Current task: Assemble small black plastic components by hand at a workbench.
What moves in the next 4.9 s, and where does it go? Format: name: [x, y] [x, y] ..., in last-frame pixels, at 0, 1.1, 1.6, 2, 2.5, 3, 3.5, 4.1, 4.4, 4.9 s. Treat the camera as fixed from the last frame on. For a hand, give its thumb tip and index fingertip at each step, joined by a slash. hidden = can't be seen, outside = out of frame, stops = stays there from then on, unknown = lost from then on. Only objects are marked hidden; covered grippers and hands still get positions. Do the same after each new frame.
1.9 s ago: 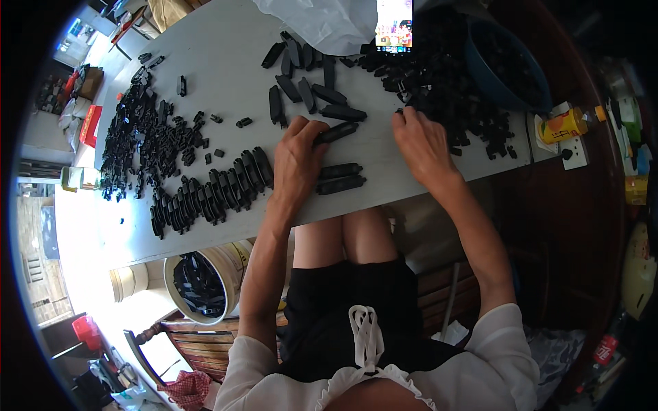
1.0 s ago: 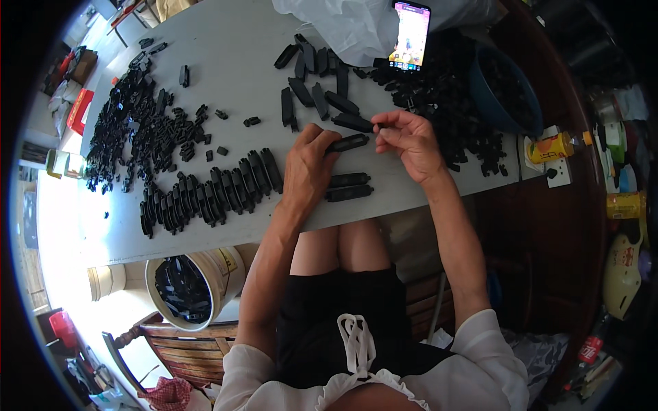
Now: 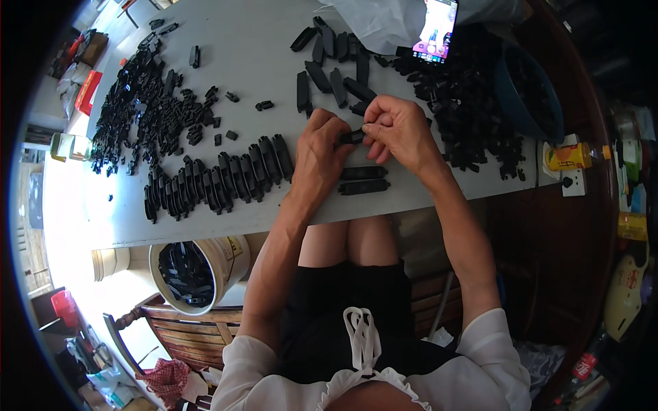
long black plastic housing: [353, 137] [344, 143] [351, 143] [351, 142] [367, 141] [367, 139] [364, 140] [361, 141] stops
small black plastic insert: hidden hidden hidden hidden hidden [435, 93] [379, 125] [377, 134] [381, 137] hidden
right hand: [363, 126]/[364, 126] [356, 135]/[363, 138] [361, 136]/[372, 139] [362, 134]/[372, 135] [395, 111]/[408, 112] [434, 96]/[439, 86] [374, 131]/[379, 125] [372, 140]/[381, 131] [376, 141]/[383, 133] [378, 141]/[388, 137]

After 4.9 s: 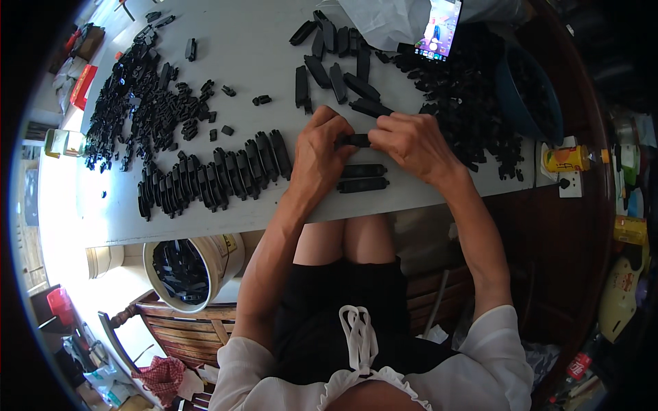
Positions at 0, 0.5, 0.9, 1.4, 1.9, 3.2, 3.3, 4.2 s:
long black plastic housing: [360, 141] [360, 144] [367, 157] stops
long black plastic housing: [371, 108] [371, 108] [371, 108] [372, 109] [363, 118] [361, 118] [364, 118] [351, 120]
small black plastic insert: hidden hidden [426, 124] [416, 113] [417, 132] [398, 122] [391, 119] hidden
left hand: [351, 149]/[348, 134] [344, 151]/[345, 134] [350, 127]/[360, 109] [376, 119]/[379, 104] [357, 120]/[361, 103] [354, 127]/[349, 107] [354, 128]/[350, 109] [351, 127]/[346, 113]
right hand: [377, 138]/[388, 135] [376, 136]/[382, 138] [431, 119]/[436, 119] [429, 123]/[428, 117] [415, 126]/[417, 121] [396, 114]/[399, 117] [387, 111]/[390, 114] [352, 113]/[354, 112]

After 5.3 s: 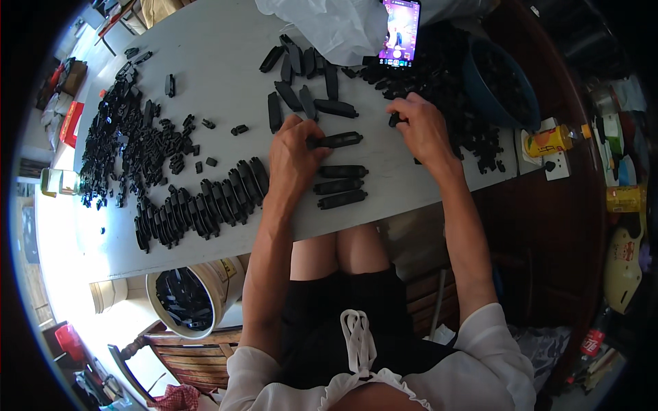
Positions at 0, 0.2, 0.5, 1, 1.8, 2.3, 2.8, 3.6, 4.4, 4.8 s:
long black plastic housing: [337, 140] [339, 140] [337, 139] [337, 140] [332, 152] [340, 164] stops
long black plastic housing: [335, 108] [335, 108] [335, 108] [335, 108] [335, 108] [338, 110] [346, 128] [345, 129] [343, 130] [342, 134]
small black plastic insert: [394, 120] [390, 116] [355, 130] [352, 134] hidden hidden hidden hidden hidden hidden
small black plastic insert: hidden hidden hidden hidden hidden hidden [387, 115] [368, 120] [356, 126] hidden
left hand: [325, 152]/[318, 137] [327, 152]/[320, 137] [327, 152]/[320, 138] [325, 152]/[320, 138] [304, 152]/[320, 141] [324, 110]/[334, 102] [338, 135]/[338, 117] [331, 139]/[329, 124] stops
right hand: [401, 118]/[398, 109] [391, 122]/[390, 113] [351, 143]/[353, 128] [348, 143]/[351, 132] [346, 143]/[340, 144] [401, 102]/[395, 101] [384, 121]/[380, 108] [364, 124]/[368, 118] [352, 133]/[357, 122] [355, 132]/[359, 126]

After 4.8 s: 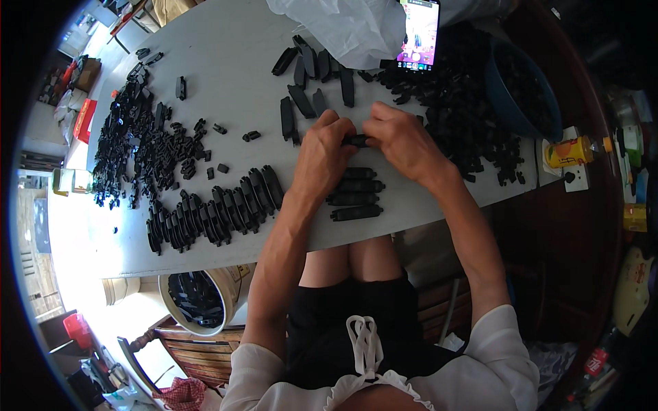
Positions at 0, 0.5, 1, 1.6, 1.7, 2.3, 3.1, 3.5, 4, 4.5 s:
long black plastic housing: [358, 141] [359, 146] [365, 146] [359, 146] [356, 147] [344, 147] [344, 146] [350, 147] [352, 161] [362, 162]
long black plastic housing: [320, 102] [320, 102] [320, 102] [320, 102] [320, 102] [320, 102] [320, 102] [320, 102] [333, 100] [368, 130]
small black plastic insert: hidden hidden [415, 123] [374, 134] [365, 137] hidden hidden hidden hidden hidden
left hand: [350, 149]/[350, 133] [349, 154]/[352, 138] [347, 156]/[349, 138] [343, 156]/[340, 138] [343, 156]/[340, 138] [347, 155]/[341, 139] [348, 156]/[343, 138] [341, 159]/[340, 141] [329, 109]/[319, 110] [354, 138]/[353, 128]
right hand: [371, 139]/[375, 133] [370, 141]/[369, 140] [414, 119]/[420, 118] [384, 124]/[390, 123] [376, 129]/[380, 128] [354, 142]/[355, 139] [355, 141]/[354, 139] [358, 142]/[367, 136] [373, 145]/[377, 142] [419, 117]/[416, 114]

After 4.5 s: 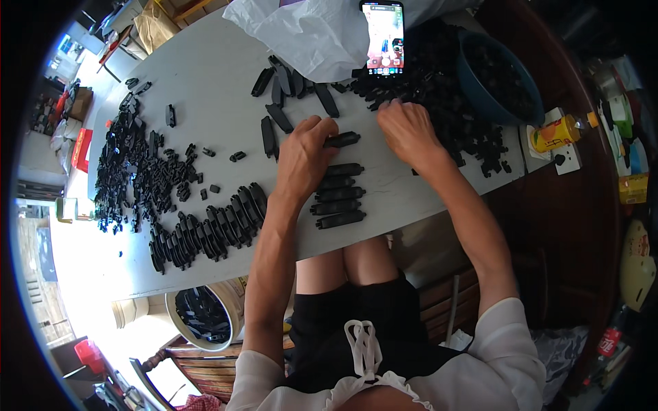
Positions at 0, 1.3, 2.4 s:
long black plastic housing: [340, 140] [324, 147] [325, 147]
right hand: [394, 120]/[390, 118] [337, 139]/[338, 137] [339, 134]/[337, 133]

